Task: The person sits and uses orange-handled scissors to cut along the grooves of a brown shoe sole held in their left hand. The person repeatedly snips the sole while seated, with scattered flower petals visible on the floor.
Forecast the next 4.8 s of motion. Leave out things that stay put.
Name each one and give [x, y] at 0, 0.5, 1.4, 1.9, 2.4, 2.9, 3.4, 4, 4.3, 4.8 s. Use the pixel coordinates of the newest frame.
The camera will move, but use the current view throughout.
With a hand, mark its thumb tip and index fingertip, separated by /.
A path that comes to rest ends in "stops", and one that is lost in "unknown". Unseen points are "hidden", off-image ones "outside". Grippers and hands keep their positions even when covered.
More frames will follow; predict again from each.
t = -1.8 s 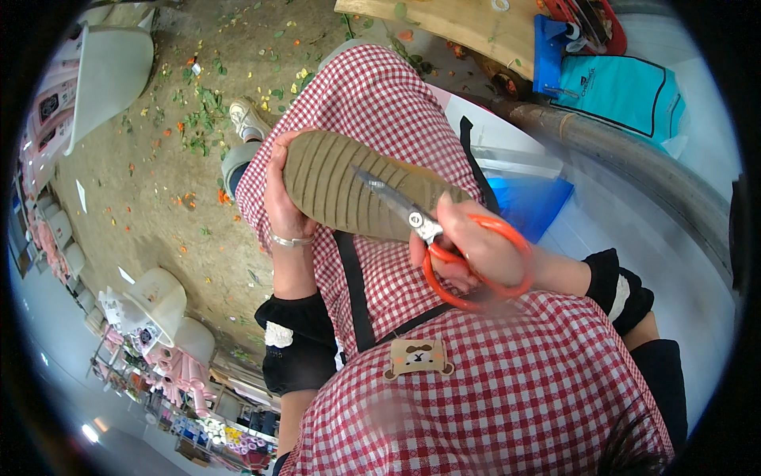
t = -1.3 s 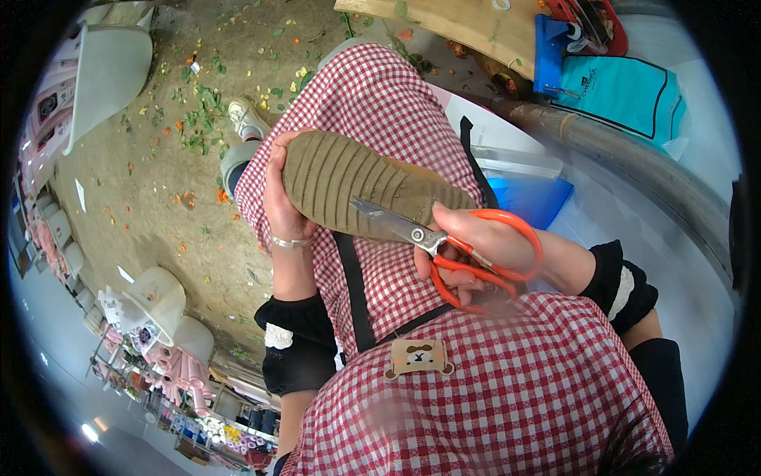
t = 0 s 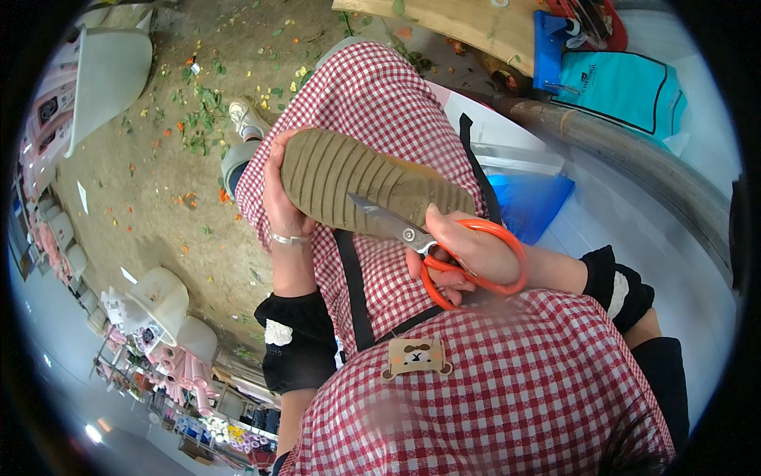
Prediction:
right hand: [429, 206]/[420, 276] [434, 200]/[425, 277] [428, 201]/[421, 273] [426, 197]/[430, 266] [420, 225]/[434, 251] [430, 209]/[443, 257] [429, 193]/[436, 266] [432, 193]/[433, 267] [433, 188]/[432, 262] [426, 201]/[428, 263]

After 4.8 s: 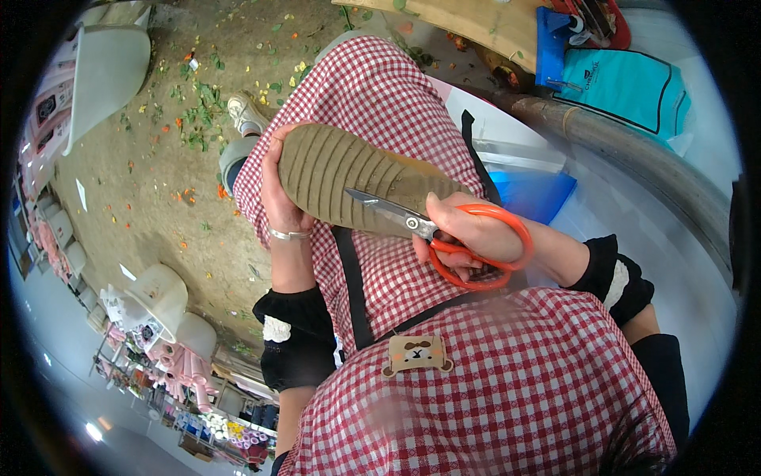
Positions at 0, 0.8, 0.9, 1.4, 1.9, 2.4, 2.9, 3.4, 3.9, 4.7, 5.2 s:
brown shoe with grooved sole: [367, 183] [368, 185] [367, 184] [366, 186] [375, 146] [231, 112] [285, 165] [274, 160] [289, 154] [356, 86] [371, 117]
orange-handled scissors: [441, 233] [437, 231] [435, 228] [464, 198] [488, 114] [480, 103] [430, 123] [349, 81] [384, 69] [537, 102] [497, 100]
left hand: [271, 145]/[301, 123] [273, 146]/[302, 124] [272, 147]/[301, 125] [278, 148]/[305, 132] [273, 116]/[293, 99] [138, 132]/[160, 110] [177, 227]/[181, 191] outside [193, 426]/[188, 425] unknown
right hand: [427, 199]/[429, 262] [429, 211]/[427, 247] [426, 208]/[430, 249] [452, 170]/[435, 224] [484, 93]/[470, 114] [466, 83]/[448, 100] [349, 70]/[321, 97] [270, 87]/[253, 116] [358, 64]/[302, 86] [539, 84]/[438, 51] [487, 91]/[428, 86]

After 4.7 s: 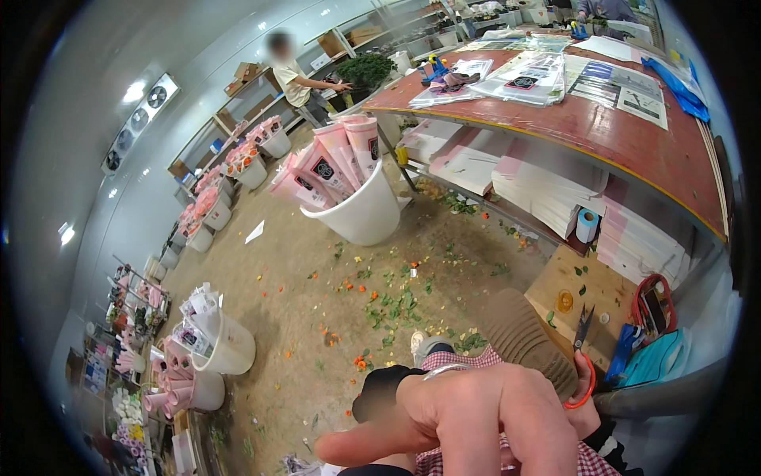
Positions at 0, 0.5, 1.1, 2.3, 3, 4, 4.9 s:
brown shoe with grooved sole: [527, 340] [519, 360] [508, 378] [508, 387] [507, 395] stops
orange-handled scissors: [579, 358] [569, 366] [544, 391] [526, 422] [536, 415] stops
left hand: [445, 450]/[482, 462] [436, 301]/[445, 320] [456, 358]/[490, 355] [483, 362]/[504, 364] [483, 366]/[500, 373] [485, 367]/[506, 371] [488, 365]/[508, 370]
right hand: [580, 349]/[555, 338] [566, 361]/[545, 355] [547, 384]/[525, 379] [525, 405]/[501, 437] [533, 401]/[518, 433] [535, 402]/[513, 432] [542, 397]/[518, 427]

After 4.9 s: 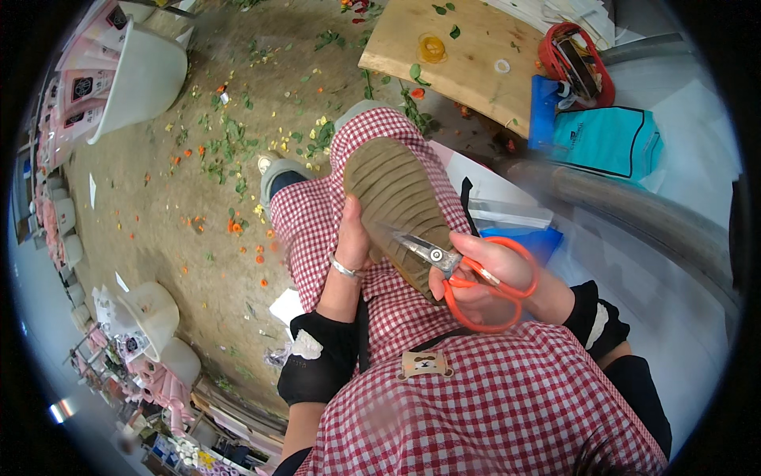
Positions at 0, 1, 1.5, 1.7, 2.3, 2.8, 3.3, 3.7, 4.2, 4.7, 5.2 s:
orange-handled scissors: [461, 267] [462, 269] [464, 272] [463, 271] [472, 259] [471, 266] [475, 268] [473, 267] [456, 266] [469, 252] [467, 252]
left hand: [338, 192]/[380, 177] [346, 194]/[380, 179] [351, 199]/[377, 182] [350, 203]/[375, 181] [346, 199]/[375, 184] [349, 196]/[378, 182] [349, 213]/[378, 184] [353, 205]/[382, 180] [347, 196]/[381, 182] stops
right hand: [455, 228]/[436, 299] [453, 234]/[434, 301] [451, 241]/[444, 299] [452, 242]/[447, 301] [466, 223]/[449, 287] [457, 235]/[451, 298] [461, 241]/[459, 300] [459, 239]/[463, 299] [444, 252]/[449, 294] [457, 255]/[483, 263] [451, 256]/[479, 262]

